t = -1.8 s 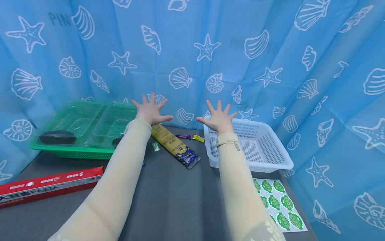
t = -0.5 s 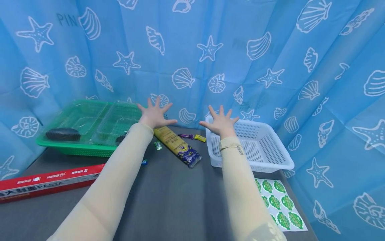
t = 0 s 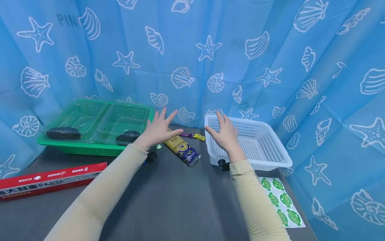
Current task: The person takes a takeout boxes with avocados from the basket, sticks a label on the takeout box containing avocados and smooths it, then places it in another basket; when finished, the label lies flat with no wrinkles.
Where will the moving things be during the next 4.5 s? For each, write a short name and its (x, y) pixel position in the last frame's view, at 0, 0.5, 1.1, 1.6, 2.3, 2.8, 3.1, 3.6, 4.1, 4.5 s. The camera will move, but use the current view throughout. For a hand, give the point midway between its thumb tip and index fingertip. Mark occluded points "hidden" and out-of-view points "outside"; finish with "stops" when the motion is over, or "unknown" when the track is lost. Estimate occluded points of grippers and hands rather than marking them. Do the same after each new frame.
clear takeout box with avocado: (122, 123) (122, 123) (122, 123) (122, 123) (122, 123) (122, 123) (122, 123) (125, 120) (128, 111) (158, 128)
left hand: (182, 120) (153, 150) (132, 167) (121, 146) (114, 128) (118, 126) (121, 125) (121, 124) (116, 118) (129, 129)
right hand: (215, 119) (232, 153) (237, 164) (238, 158) stops

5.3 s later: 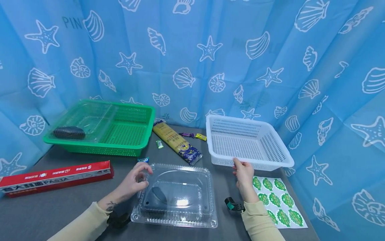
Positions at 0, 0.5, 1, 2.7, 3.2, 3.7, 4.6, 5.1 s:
clear takeout box with avocado: (176, 194) (176, 198) (174, 196) (176, 178) (173, 179) stops
sheet of green labels: (275, 200) (275, 200) (275, 200) (275, 200) hidden hidden (209, 202) (201, 199)
round green label sticker: (280, 185) (280, 185) (280, 185) (280, 185) (280, 185) (258, 182) (201, 173) (201, 176)
left hand: (153, 178) (151, 179) (146, 191) (153, 174) (142, 175) (143, 177) (192, 182) (198, 189)
right hand: (240, 159) (239, 164) (216, 191) (232, 173) unknown

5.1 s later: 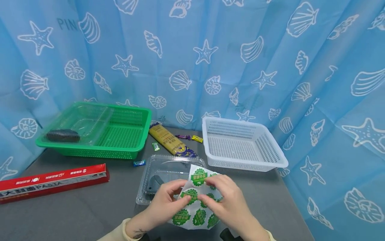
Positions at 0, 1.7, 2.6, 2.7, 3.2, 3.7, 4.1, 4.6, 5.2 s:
sheet of green labels: (200, 199) (92, 212) stops
round green label sticker: (199, 177) (211, 172) (174, 171) (172, 164) (177, 165) (177, 170) stops
left hand: (196, 191) (72, 193) (175, 160) (173, 155) (176, 163) (177, 169) (180, 170) (180, 182) (159, 175)
right hand: (207, 189) (219, 176) (188, 161) (188, 156) (187, 168) (186, 172) (184, 173) (182, 178) (202, 170)

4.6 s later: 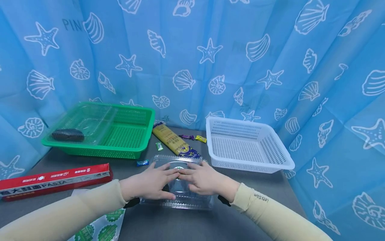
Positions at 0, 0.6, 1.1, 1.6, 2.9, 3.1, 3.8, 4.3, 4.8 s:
clear takeout box with avocado: (177, 181) (177, 181) (177, 181) (177, 182) (172, 187) (172, 187) (172, 187) (174, 191) (186, 176)
round green label sticker: (179, 173) (178, 173) (178, 173) (178, 173) (176, 175) (176, 175) (176, 175) (175, 179) (188, 162)
left hand: (182, 184) (161, 176) (153, 178) (155, 178) (131, 150) stops
right hand: (185, 179) (205, 171) (212, 175) (210, 180) (219, 172) (212, 172) (196, 179) (200, 183) (214, 172)

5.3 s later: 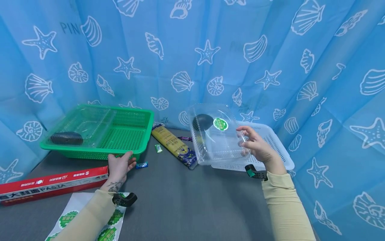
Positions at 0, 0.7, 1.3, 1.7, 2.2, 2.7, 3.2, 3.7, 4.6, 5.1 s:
clear takeout box with avocado: (218, 134) (232, 137) (234, 141) stops
round green label sticker: (220, 124) (234, 128) (233, 132) (233, 134) (234, 136) stops
left hand: (129, 150) (130, 150) (129, 151) (130, 150) (129, 151) (129, 151) (129, 150) (129, 150) (130, 151) (111, 144)
right hand: (242, 138) (253, 139) (252, 142) (252, 143) (252, 144) (251, 145) (247, 115) (249, 140) (249, 163) (249, 164)

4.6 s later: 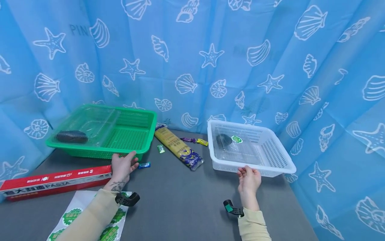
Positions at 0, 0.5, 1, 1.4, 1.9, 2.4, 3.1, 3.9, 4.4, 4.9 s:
clear takeout box with avocado: (86, 125) (86, 125) (86, 125) (88, 124) (93, 127) (96, 127) (99, 126) (101, 126) (114, 113) (152, 135)
left hand: (134, 151) (116, 142) (71, 114) (69, 121) (76, 122) (84, 121) (92, 129) (93, 120) (98, 109) (127, 124)

